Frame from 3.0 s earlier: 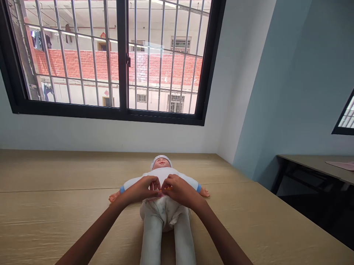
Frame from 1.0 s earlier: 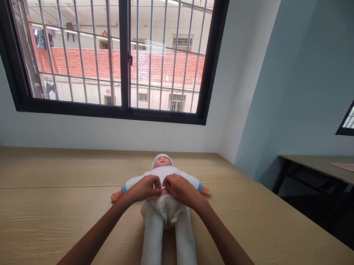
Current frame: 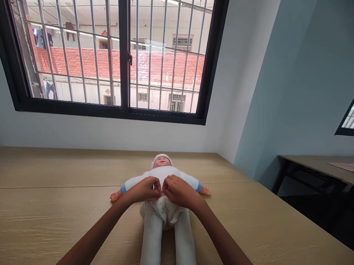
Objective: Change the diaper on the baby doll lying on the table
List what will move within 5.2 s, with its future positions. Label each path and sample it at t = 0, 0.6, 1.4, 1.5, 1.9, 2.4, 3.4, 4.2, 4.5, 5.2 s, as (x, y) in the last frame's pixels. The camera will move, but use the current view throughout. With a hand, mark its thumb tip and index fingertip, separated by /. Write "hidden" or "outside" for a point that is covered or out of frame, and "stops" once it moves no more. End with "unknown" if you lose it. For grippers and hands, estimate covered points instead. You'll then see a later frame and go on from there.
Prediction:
left hand: (159, 196)/(159, 194) (159, 195)/(157, 194) (158, 195)/(159, 193) (159, 195)/(159, 192) (160, 194)/(160, 192) (162, 194)/(160, 191) (165, 193)/(161, 198) (161, 196)/(157, 195) stops
right hand: (167, 189)/(164, 194) (169, 189)/(165, 195) (171, 191)/(166, 188) (174, 189)/(166, 187) (174, 189)/(167, 191) (171, 191)/(166, 191) (166, 190)/(168, 194) (167, 194)/(162, 194) (168, 194)/(163, 193) (172, 193)/(178, 191)

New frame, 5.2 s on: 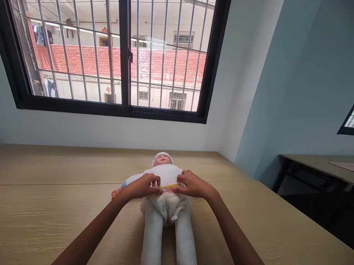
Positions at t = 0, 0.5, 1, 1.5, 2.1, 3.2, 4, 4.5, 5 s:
left hand: (162, 192)/(156, 192) (164, 193)/(160, 192) (164, 195)/(161, 192) (161, 200)/(159, 195) (163, 194)/(158, 196) (162, 193)/(160, 190) (163, 191)/(159, 192) (163, 191)/(160, 191) (160, 193)/(160, 192)
right hand: (173, 190)/(179, 189) (164, 193)/(170, 192) (169, 190)/(169, 192) (169, 191)/(165, 186) (167, 193)/(162, 187) (167, 197)/(163, 182) (166, 194)/(161, 183) (167, 192)/(161, 183) (168, 191)/(162, 184)

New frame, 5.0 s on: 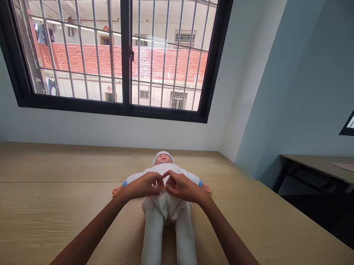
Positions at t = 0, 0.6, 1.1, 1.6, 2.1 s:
left hand: (160, 192)/(161, 190) (162, 188)/(160, 191) (167, 189)/(160, 192) (166, 193)/(161, 191) (166, 193)/(161, 192)

